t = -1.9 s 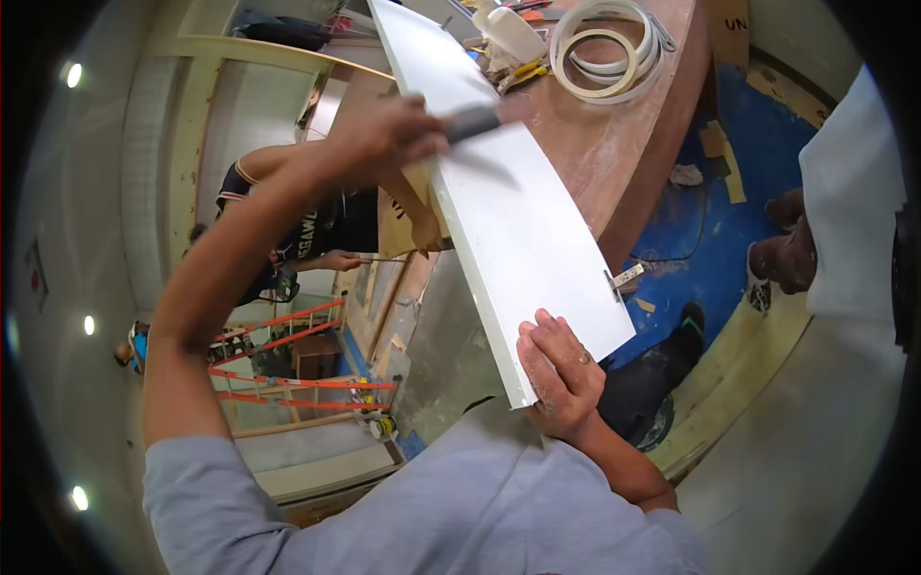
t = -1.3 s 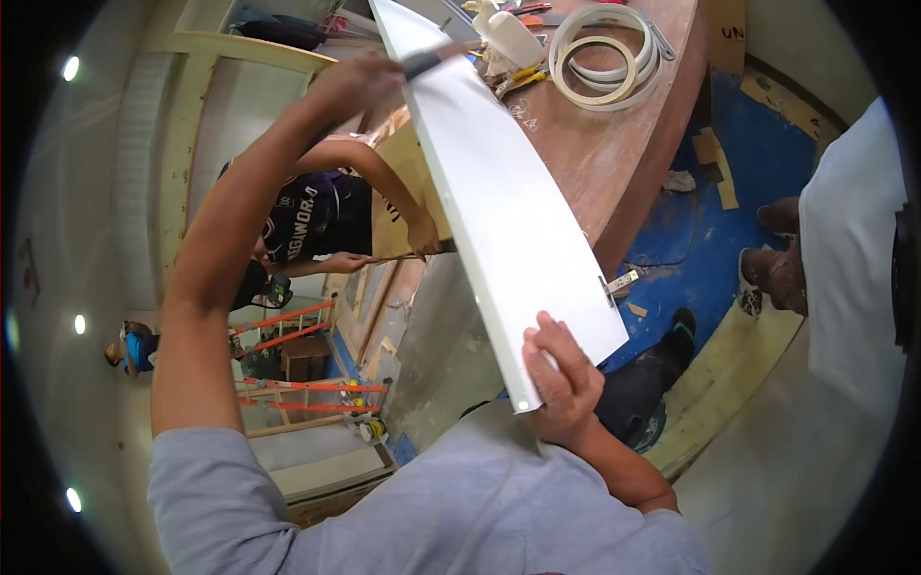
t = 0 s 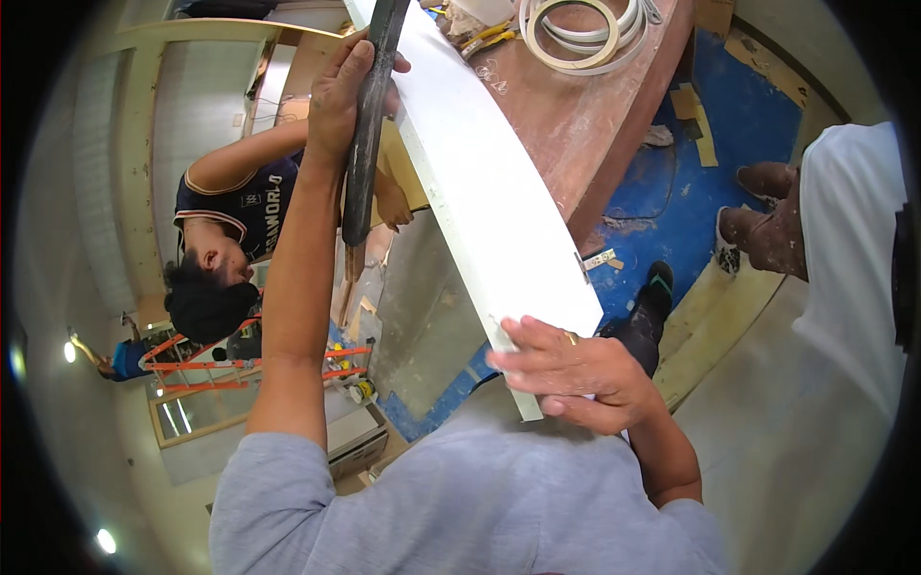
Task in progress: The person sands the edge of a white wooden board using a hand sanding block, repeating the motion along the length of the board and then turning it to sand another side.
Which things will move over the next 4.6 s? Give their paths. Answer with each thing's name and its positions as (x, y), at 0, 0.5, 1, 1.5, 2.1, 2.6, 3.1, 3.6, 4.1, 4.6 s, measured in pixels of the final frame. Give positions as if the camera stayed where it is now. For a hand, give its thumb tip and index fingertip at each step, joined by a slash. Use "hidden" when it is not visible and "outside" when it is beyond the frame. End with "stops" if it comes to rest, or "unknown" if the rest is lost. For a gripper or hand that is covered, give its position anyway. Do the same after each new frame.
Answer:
long white wooden board: (469, 170) (461, 134) (446, 129) (470, 119) (497, 172) (505, 172) (503, 162) (502, 167) (493, 167) (482, 156)
sanding block wrapped in dark sandpaper: (371, 103) (376, 105) (407, 100) (412, 95) (391, 111) (371, 92) (445, 334) (423, 326) (372, 260) (348, 226)
left hand: (363, 43)/(391, 29) (375, 42)/(396, 29) (414, 20)/(431, 15) (418, 18)/(434, 17) (399, 15)/(418, 31) (429, 83)/(441, 44) (498, 344)/(521, 285) (473, 328)/(511, 276) (463, 247)/(478, 211) (435, 222)/(449, 178)
right hand: (548, 402)/(508, 361) (440, 242)/(423, 159) (499, 278)/(502, 173) (530, 103)/(522, 110) (584, 417)/(571, 327) (536, 350)/(524, 288) (527, 361)/(525, 292) (525, 352)/(531, 288) (517, 351)/(522, 288) (513, 354)/(516, 296)

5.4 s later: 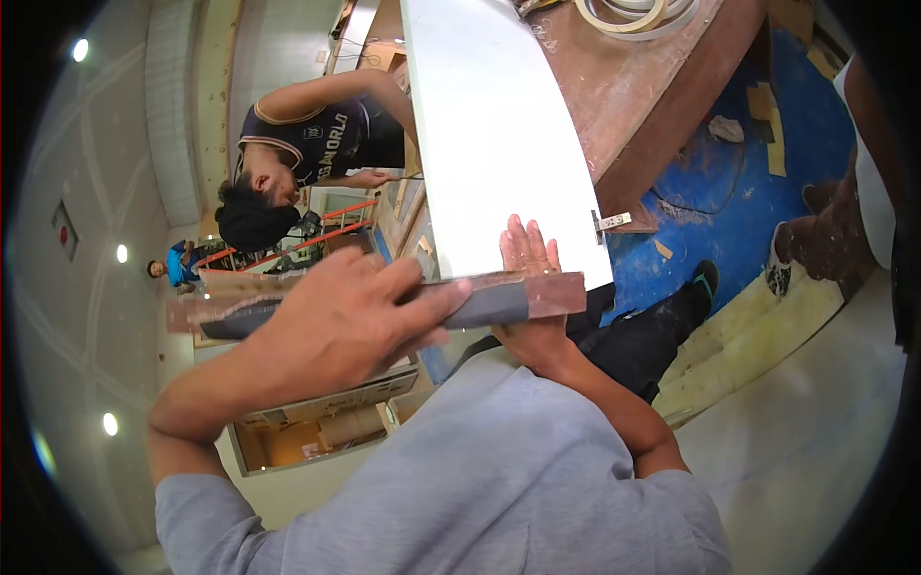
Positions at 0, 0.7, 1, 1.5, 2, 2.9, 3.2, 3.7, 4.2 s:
long white wooden board: (489, 112) (491, 116) (493, 111) (493, 109) (482, 101) (472, 107) (485, 125) (487, 121) (486, 135)
sanding block wrapped in dark sandpaper: (371, 306) (376, 186) (391, 279) (379, 208) (373, 159) (368, 170) (367, 241) (367, 279) (394, 338)
left hand: (431, 343)/(467, 294) (425, 204)/(466, 160) (428, 308)/(466, 265) (427, 214)/(464, 184) (433, 160)/(465, 129) (431, 185)/(455, 146) (424, 255)/(452, 213) (423, 310)/(464, 262) (434, 376)/(468, 332)
right hand: (493, 296)/(501, 229) (497, 300)/(505, 231) (495, 298)/(502, 232) (494, 294)/(501, 227) (497, 297)/(497, 230) (486, 302)/(492, 231) (489, 302)/(493, 243) (490, 299)/(503, 229) (476, 304)/(503, 229)

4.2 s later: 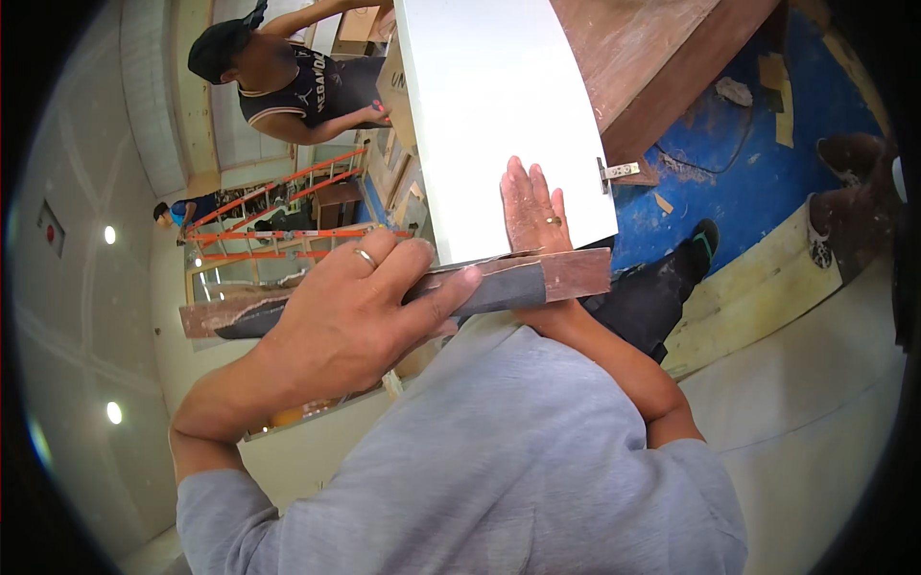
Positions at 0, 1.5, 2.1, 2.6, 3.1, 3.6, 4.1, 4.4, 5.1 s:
long white wooden board: (489, 72) (499, 85) (488, 42) (482, 29) (492, 22) (460, 17) outside outside (444, 1)
sanding block wrapped in dark sandpaper: (389, 298) (397, 270) (362, 52) (351, 28) (357, 44) outside outside outside outside
left hand: (434, 338)/(471, 289) (431, 315)/(460, 256) (422, 34)/outside (418, 4)/outside (428, 33)/outside outside outside outside outside
right hand: (475, 254)/(507, 173) (504, 239)/(522, 161) (508, 236)/(514, 163) (511, 238)/(518, 171) (511, 239)/(526, 168) (512, 243)/(508, 173) (449, 258)/(488, 98) (464, 46)/outside (431, 85)/(460, 13)

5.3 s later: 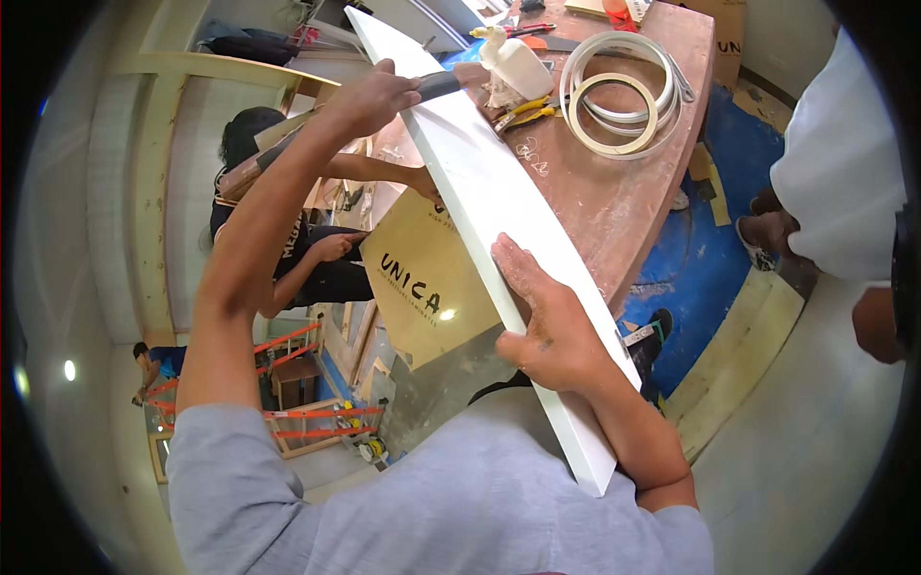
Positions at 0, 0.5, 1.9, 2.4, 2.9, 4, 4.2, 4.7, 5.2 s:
long white wooden board: (497, 208) (508, 219) (527, 228) (531, 228) (536, 222) (513, 230) (506, 226) (500, 218) (485, 223)
sanding block wrapped in dark sandpaper: (360, 115) (375, 125) (390, 211) (384, 192) (395, 179) (363, 164) (345, 143) (356, 143) (350, 117)
left hand: (413, 107)/(417, 89) (432, 118)/(439, 104) (444, 217)/(460, 186) (441, 202)/(456, 178) (444, 184)/(455, 156) (421, 162)/(424, 145) (398, 140)/(405, 122) (403, 131)/(408, 111) (392, 105)/(394, 89)
right hand: (504, 338)/(503, 246) (492, 338)/(486, 253) (504, 330)/(493, 252) (502, 324)/(495, 247) (503, 332)/(495, 252) (487, 346)/(474, 270) (484, 343)/(471, 267) (490, 343)/(476, 269) (492, 349)/(475, 272)

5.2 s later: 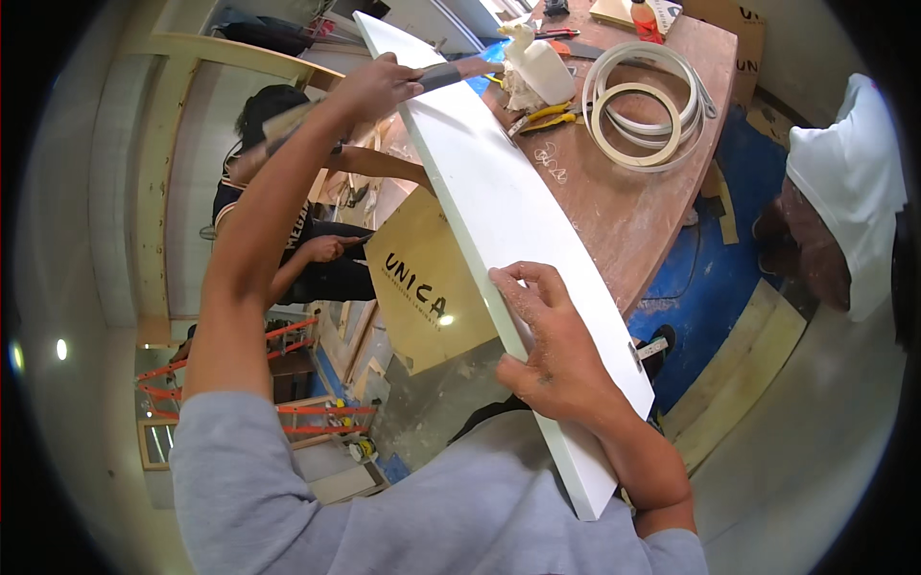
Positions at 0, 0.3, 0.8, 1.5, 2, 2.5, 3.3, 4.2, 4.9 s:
long white wooden board: (512, 223) (521, 216) (525, 211) (529, 196) (527, 199) (516, 207) (534, 224) (524, 228) (532, 225)
sanding block wrapped in dark sandpaper: (367, 103) (394, 218) (384, 127) (386, 164) (398, 100) (359, 89) (388, 184) (355, 98) (392, 152)
left hand: (412, 94)/(415, 78) (437, 212)/(455, 174) (434, 123)/(449, 101) (440, 161)/(463, 136) (438, 96)/(450, 75) (413, 91)/(416, 83) (443, 187)/(466, 163) (408, 103)/(415, 94) (433, 157)/(451, 133)
right hand: (512, 359)/(498, 275) (535, 346)/(520, 258) (528, 347)/(516, 260) (537, 343)/(526, 253) (539, 342)/(524, 250) (532, 351)/(515, 260) (521, 350)/(509, 263) (508, 356)/(497, 272) (516, 343)/(502, 261)

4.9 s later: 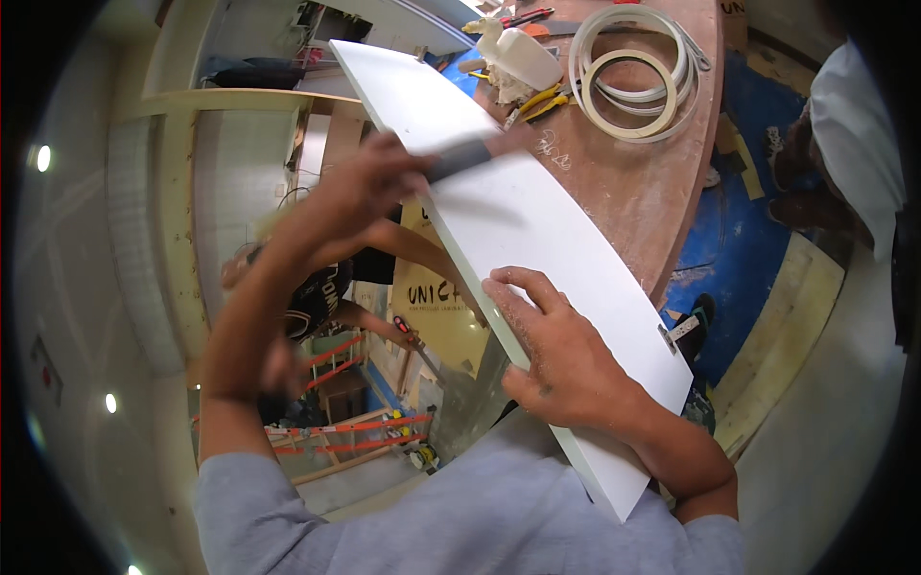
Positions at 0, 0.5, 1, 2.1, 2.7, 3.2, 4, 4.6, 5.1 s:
long white wooden board: (518, 237) (509, 244) (502, 242) (524, 245) (521, 262) (517, 260) (514, 237) (471, 204) (481, 183)
sanding block wrapped in dark sandpaper: (371, 191) (334, 144) (343, 150) (357, 161) (330, 176) (330, 175) (336, 172) (387, 174) (404, 156)
left hand: (411, 187)/(425, 158) (370, 128)/(374, 113) (382, 130)/(380, 109) (426, 154)/(428, 130) (402, 167)/(404, 154) (398, 170)/(397, 151) (363, 109)/(370, 117) (358, 129)/(387, 124) (366, 107)/(392, 101)
right hand: (523, 360)/(494, 281) (519, 374)/(489, 295) (526, 373)/(502, 293) (521, 364)/(524, 317) (507, 370)/(512, 330) (511, 370)/(513, 321) (507, 351)/(502, 260) (479, 291)/(448, 205) (441, 171)/(419, 133)

